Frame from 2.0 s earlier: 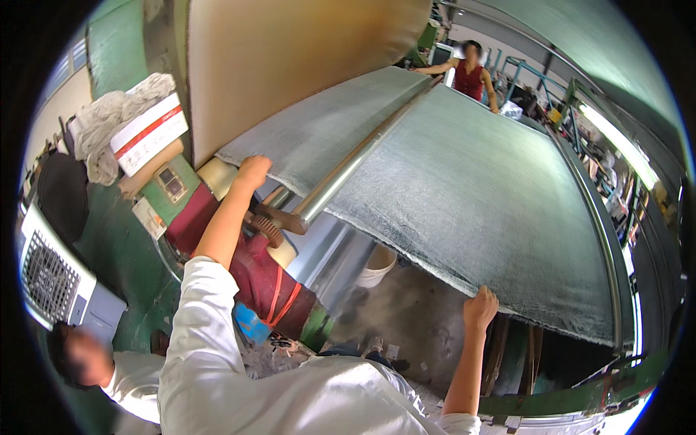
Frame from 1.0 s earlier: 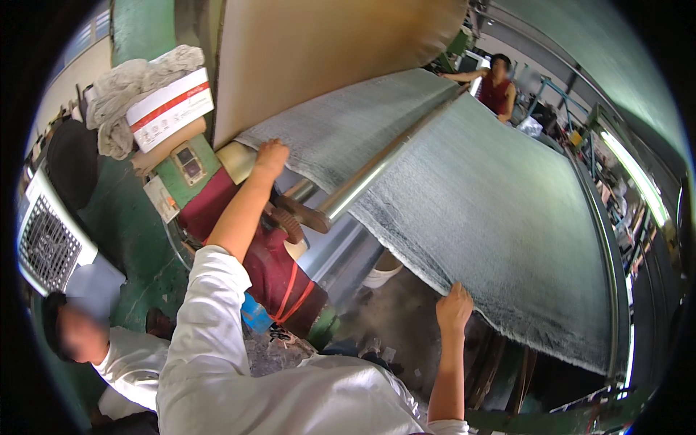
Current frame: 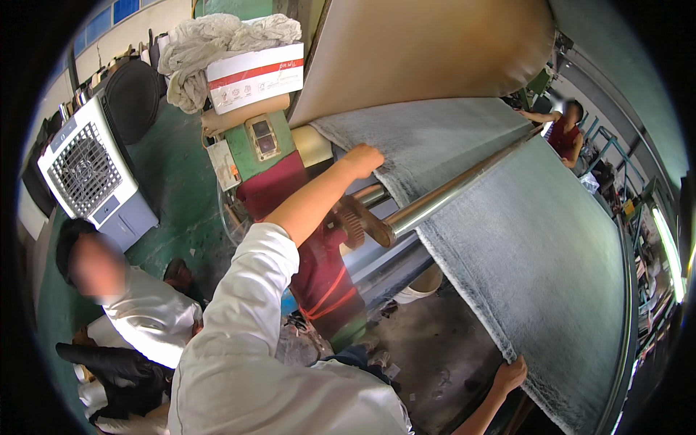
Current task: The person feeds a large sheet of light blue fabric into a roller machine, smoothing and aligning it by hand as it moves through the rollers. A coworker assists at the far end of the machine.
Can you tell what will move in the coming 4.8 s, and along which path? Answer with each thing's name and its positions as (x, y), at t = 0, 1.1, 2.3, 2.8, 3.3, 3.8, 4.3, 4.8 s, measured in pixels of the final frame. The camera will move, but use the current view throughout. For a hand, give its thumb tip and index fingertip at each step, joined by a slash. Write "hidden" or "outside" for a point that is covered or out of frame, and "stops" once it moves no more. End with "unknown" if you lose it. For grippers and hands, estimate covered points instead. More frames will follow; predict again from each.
large light blue fabric sheet: (502, 223) (503, 228) (529, 271) (541, 289) (553, 293) (566, 267) (569, 266) (564, 260)
left hand: (365, 166)/(372, 165) (353, 156)/(358, 156) (357, 147)/(364, 149) (367, 148)/(374, 150) (354, 136)/(364, 136) (387, 151)/(395, 151) (407, 153)/(419, 152) (396, 155)/(408, 154)
right hand: (515, 363)/(517, 362) (483, 337)/(486, 334) (503, 362)/(504, 362) (500, 361)/(504, 359) (499, 366)/(505, 363) (505, 366)/(511, 362) (548, 388)/(557, 377) (533, 394)/(536, 392)

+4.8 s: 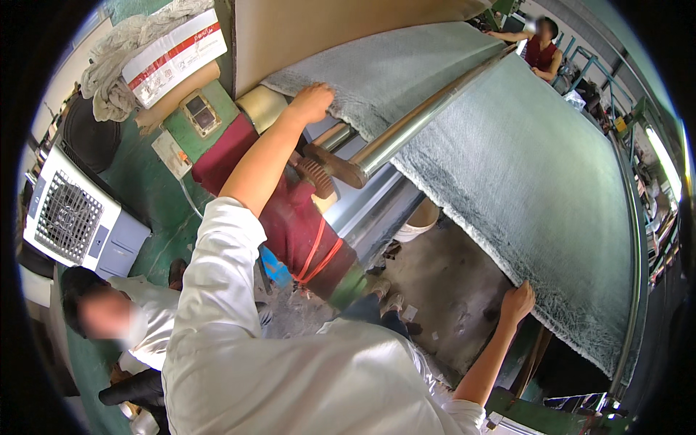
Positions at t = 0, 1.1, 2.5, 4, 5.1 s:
large light blue fabric sheet: (495, 147) (494, 164) (516, 166) (490, 148) (492, 150)
left hand: (319, 102)/(330, 98) (326, 104)/(336, 103) (337, 110)/(345, 111) (308, 106)/(315, 104) (313, 105)/(321, 101)
right hand: (519, 290)/(522, 288) (496, 271)/(501, 270) (539, 306)/(541, 300) (499, 258)/(504, 245) (498, 275)/(502, 271)

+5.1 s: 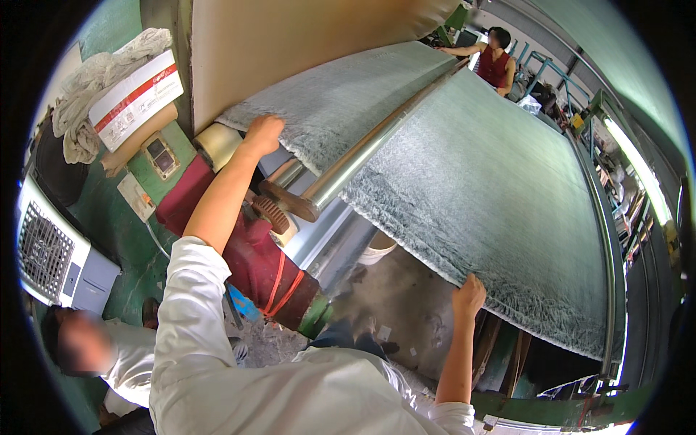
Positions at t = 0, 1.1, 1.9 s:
large light blue fabric sheet: (448, 169) (446, 153) (450, 156)
right hand: (464, 287)/(468, 283) (435, 263)/(439, 256) (497, 302)/(498, 301)

